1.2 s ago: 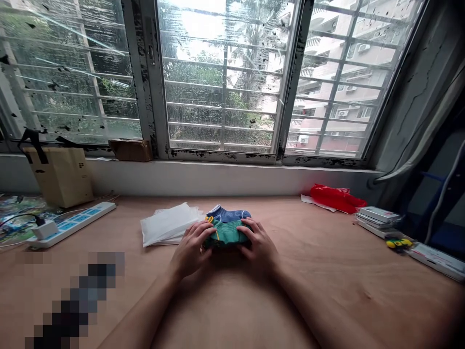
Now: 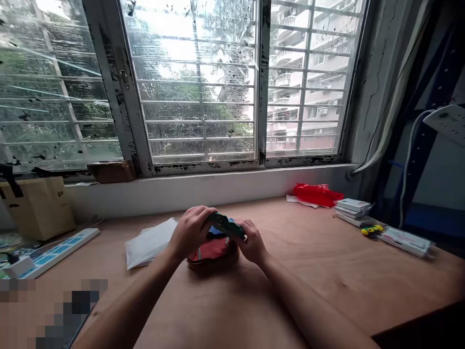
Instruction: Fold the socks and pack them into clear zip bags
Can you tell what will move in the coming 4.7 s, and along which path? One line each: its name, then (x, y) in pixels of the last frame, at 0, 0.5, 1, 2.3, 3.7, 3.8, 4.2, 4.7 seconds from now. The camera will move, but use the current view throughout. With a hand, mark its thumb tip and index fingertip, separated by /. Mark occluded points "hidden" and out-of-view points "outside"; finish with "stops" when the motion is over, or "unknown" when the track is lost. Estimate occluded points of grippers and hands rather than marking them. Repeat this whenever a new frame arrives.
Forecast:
green socks with yellow cuffs: (227, 226) (219, 273) (211, 276) (219, 269) (228, 244) (226, 233) (242, 192) (226, 201)
frosted clear zip bag: (150, 243) (150, 243) (150, 243) (150, 243) (166, 225) (173, 217) (218, 236) (231, 269)
left hand: (213, 219)/(217, 214) (209, 272)/(211, 255) (196, 283)/(202, 264) (210, 269)/(207, 256) (141, 222)/(148, 222) (150, 213)/(161, 216) (199, 232)/(214, 233) (216, 250)/(222, 261)
right hand: (233, 233)/(231, 227) (238, 266)/(228, 260) (220, 274)/(218, 269) (216, 267)/(216, 256) (228, 230)/(224, 231) (228, 217)/(224, 219) (246, 178)/(242, 177) (236, 198)/(228, 185)

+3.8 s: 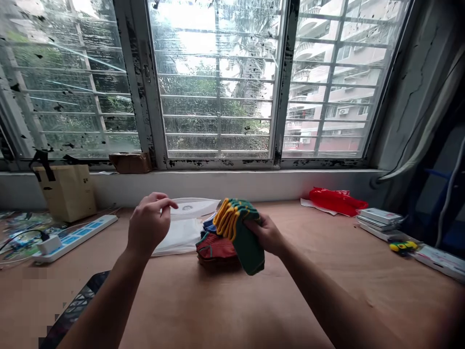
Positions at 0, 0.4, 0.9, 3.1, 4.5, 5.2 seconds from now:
green socks with yellow cuffs: (242, 234) (262, 193) (246, 200) (231, 228) (235, 226) (236, 225)
frosted clear zip bag: (187, 211) (233, 231) (244, 259) (236, 245) (223, 229) (221, 228)
left hand: (166, 206)/(176, 210) (214, 230)/(229, 233) (230, 250)/(237, 263) (237, 237)/(237, 232) (223, 208)/(222, 213) (222, 208)/(222, 213)
right hand: (245, 218)/(239, 219) (269, 178)/(263, 177) (257, 198)/(250, 184) (242, 226)/(228, 219) (236, 222)/(231, 208) (235, 220)/(233, 208)

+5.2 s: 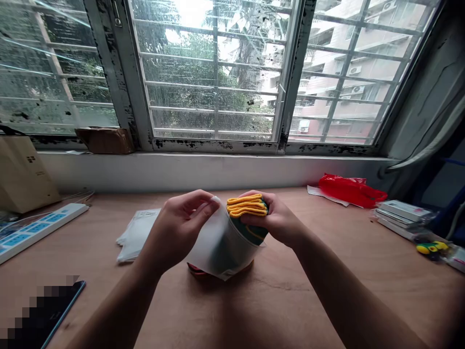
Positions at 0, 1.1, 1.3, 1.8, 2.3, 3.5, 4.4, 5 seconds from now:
green socks with yellow cuffs: (241, 229) (233, 241) (232, 249) (230, 249) (235, 245) (227, 256) (235, 273) (238, 244)
frosted clear zip bag: (220, 242) (223, 250) (226, 262) (227, 260) (233, 257) (230, 258) (238, 269) (238, 239)
left hand: (220, 205)/(220, 211) (227, 210)/(230, 210) (229, 216)/(233, 213) (231, 219)/(238, 220) (225, 212)/(230, 210) (226, 221)/(230, 216) (216, 211)/(216, 214) (213, 210)/(212, 210)
right hand: (240, 223)/(236, 204) (231, 241)/(229, 197) (225, 243)/(229, 182) (222, 244)/(219, 186) (217, 246)/(234, 183) (218, 272)/(209, 229) (239, 230)/(233, 238) (252, 234)/(253, 231)

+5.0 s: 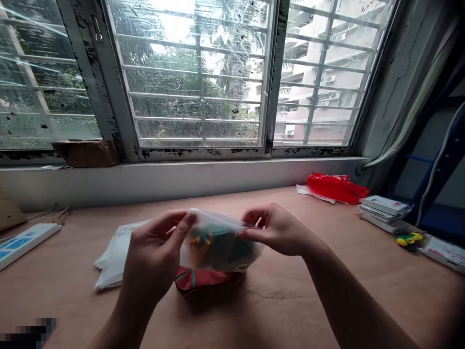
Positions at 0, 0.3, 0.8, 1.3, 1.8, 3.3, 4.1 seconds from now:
green socks with yellow cuffs: (219, 247) (237, 292) (210, 261) (204, 249) (264, 203) (330, 235) (330, 235)
dark red socks with teal cuffs: (209, 278) (209, 278) (209, 278) (209, 278) (209, 278) (194, 275) (208, 258)
frosted clear zip bag: (219, 242) (242, 290) (214, 256) (207, 242) (262, 202) (330, 237) (330, 237)
left hand: (198, 218)/(198, 218) (223, 239)/(226, 241) (190, 215)/(191, 215) (170, 201)/(171, 201) (198, 211)/(198, 212) (191, 284)/(202, 260) (199, 257)/(201, 248)
right hand: (238, 238)/(240, 235) (221, 241)/(217, 237) (235, 233)/(233, 238) (236, 253)/(229, 223) (276, 206)/(266, 203) (218, 280)/(211, 262) (234, 247)/(222, 242)

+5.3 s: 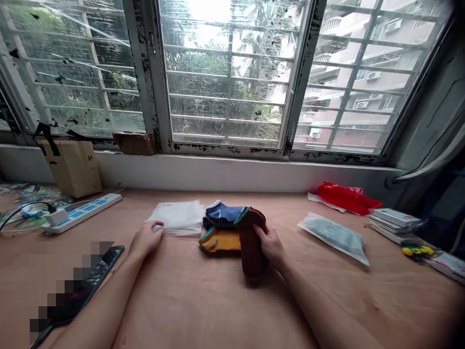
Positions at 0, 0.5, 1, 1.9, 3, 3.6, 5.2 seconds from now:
dark red socks with teal cuffs: (253, 244) (253, 247) (279, 207) (245, 186) (245, 206) (240, 204) (236, 216)
frosted clear zip bag: (177, 218) (172, 217) (214, 227) (242, 242) (231, 219) (228, 210) (237, 218)
left hand: (162, 229)/(164, 225) (143, 206)/(144, 205) (198, 191)/(196, 192) (226, 233)/(233, 231) (227, 191)/(227, 189) (224, 186)/(222, 191) (239, 194)/(239, 195)
right hand: (254, 224)/(248, 224) (254, 225)/(248, 223) (283, 187)/(276, 185) (248, 178)/(241, 175) (249, 196)/(242, 195) (244, 200)/(244, 185) (223, 222)/(227, 220)

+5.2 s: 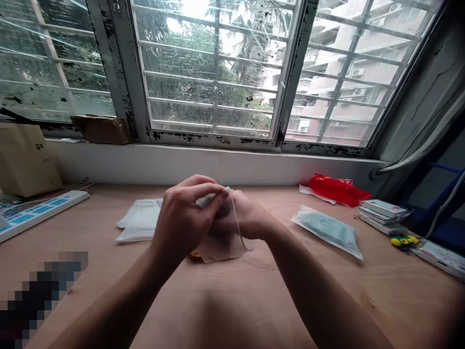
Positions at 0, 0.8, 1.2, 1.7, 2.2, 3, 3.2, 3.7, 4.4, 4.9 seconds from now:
dark red socks with teal cuffs: (222, 223) (203, 249) (193, 231) (265, 238) (318, 228) (317, 233) stops
mustard yellow socks: (207, 254) (207, 254) (207, 254) (207, 254) (207, 254) (208, 256) (207, 257) (204, 269) (207, 318) (205, 319)
frosted clear zip bag: (222, 229) (207, 246) (199, 225) (264, 234) (318, 229) (315, 237) stops
left hand: (227, 191)/(227, 193) (223, 194)/(223, 200) (198, 171)/(198, 176) (246, 204)/(244, 206) (179, 219)/(179, 220) (204, 261)/(213, 242) (196, 259)/(211, 244) (204, 257)/(206, 235) (213, 260)/(211, 234) (213, 257)/(215, 230)
right hand: (206, 228)/(212, 225) (216, 189)/(219, 193) (231, 213)/(236, 220) (267, 237)/(263, 224) (303, 248)/(303, 237) (225, 250)/(220, 241) (225, 245)/(222, 242) (227, 249)/(223, 242) (215, 269)/(215, 267) (217, 261)/(215, 261)

